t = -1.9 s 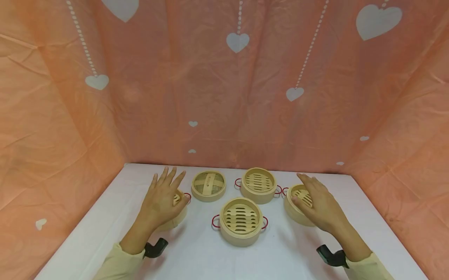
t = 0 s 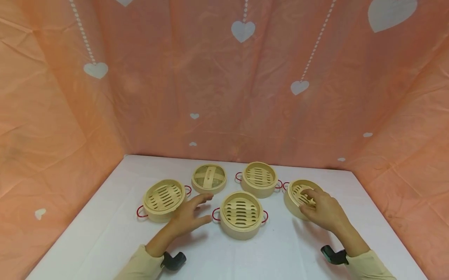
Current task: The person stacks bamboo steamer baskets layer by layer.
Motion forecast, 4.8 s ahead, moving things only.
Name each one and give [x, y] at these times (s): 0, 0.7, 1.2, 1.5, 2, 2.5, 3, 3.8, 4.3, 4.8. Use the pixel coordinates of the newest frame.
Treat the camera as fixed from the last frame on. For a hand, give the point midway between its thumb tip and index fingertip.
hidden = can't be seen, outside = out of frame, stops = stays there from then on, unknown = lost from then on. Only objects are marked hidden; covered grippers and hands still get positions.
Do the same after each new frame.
bamboo steamer basket with red handles: [304, 199] [304, 199] [304, 199] [305, 199] [304, 199] [304, 198] [304, 193] [286, 192] [273, 193] [259, 198]
left hand: [209, 206] [218, 206] [219, 207] [221, 209] [223, 211] stops
right hand: [299, 200] [298, 204] [298, 206] [297, 206] [297, 205] [298, 201] [299, 199] [283, 205] [273, 208] [259, 212]

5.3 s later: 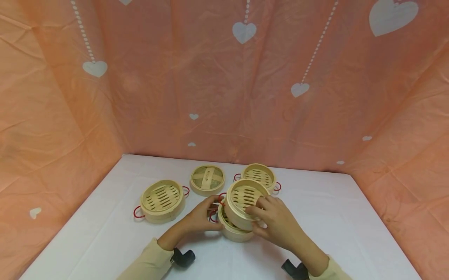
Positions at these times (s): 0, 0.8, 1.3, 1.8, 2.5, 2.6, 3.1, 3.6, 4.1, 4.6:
left hand: [222, 212] [222, 212] [222, 212] [222, 213] [221, 202] [221, 201] [223, 202] stops
right hand: [248, 218] [242, 222] [241, 223] [240, 224] [265, 194] [267, 190] [266, 186] [260, 189] [256, 191] [256, 189]

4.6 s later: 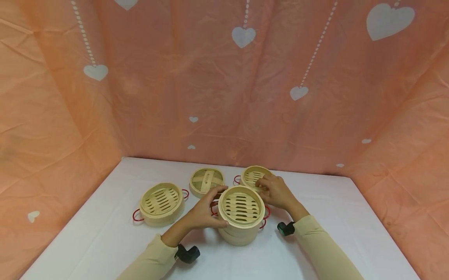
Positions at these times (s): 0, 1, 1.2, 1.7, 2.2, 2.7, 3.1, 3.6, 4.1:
bamboo steamer basket with red handles: [257, 181] [264, 170] [265, 168] [265, 169] [261, 177] [252, 187] [247, 191] [243, 197] [242, 199]
right hand: [256, 191] [263, 179] [265, 178] [266, 181] [263, 190] [255, 200] [250, 206] [246, 212] [244, 215]

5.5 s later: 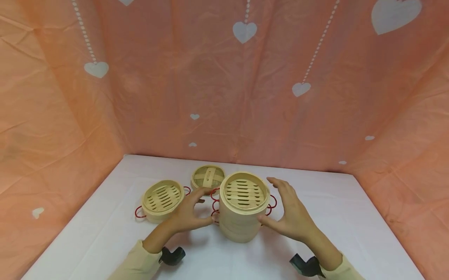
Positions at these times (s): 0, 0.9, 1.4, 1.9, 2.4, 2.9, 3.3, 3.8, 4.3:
bamboo steamer basket with red handles: [163, 201] [163, 201] [163, 201] [165, 201] [165, 200] [166, 199] [169, 192] [174, 178] [191, 169]
left hand: [213, 205] [177, 208] [167, 211] [165, 212] [165, 212] [166, 211] [170, 204] [173, 192] [188, 183]

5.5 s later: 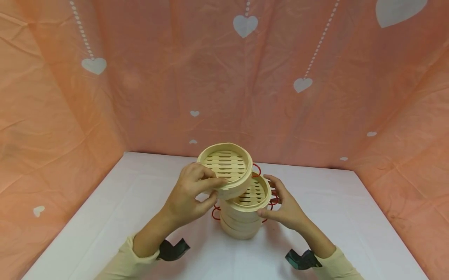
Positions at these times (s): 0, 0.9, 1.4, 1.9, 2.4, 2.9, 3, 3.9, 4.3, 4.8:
bamboo steamer basket with red handles: [225, 170] [240, 177] [244, 180] [245, 181] stops
left hand: [217, 188] [232, 194] [237, 194] [239, 195] [241, 196] [244, 197] [244, 197] [235, 194] [223, 190] [214, 183]
right hand: [257, 194] [259, 193] [260, 193] [260, 194] [260, 193] [260, 193] [260, 194] [264, 186] [263, 180] [263, 179]

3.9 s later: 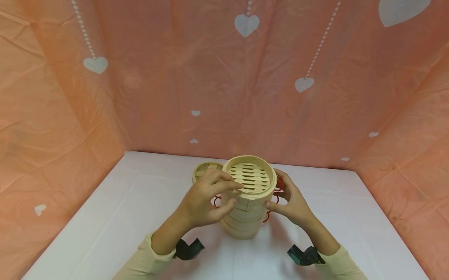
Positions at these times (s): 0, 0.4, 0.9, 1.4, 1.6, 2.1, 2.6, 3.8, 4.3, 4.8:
left hand: [236, 194] [224, 189] [215, 183] [207, 178] [207, 177] [206, 178] [206, 181] [208, 188] stops

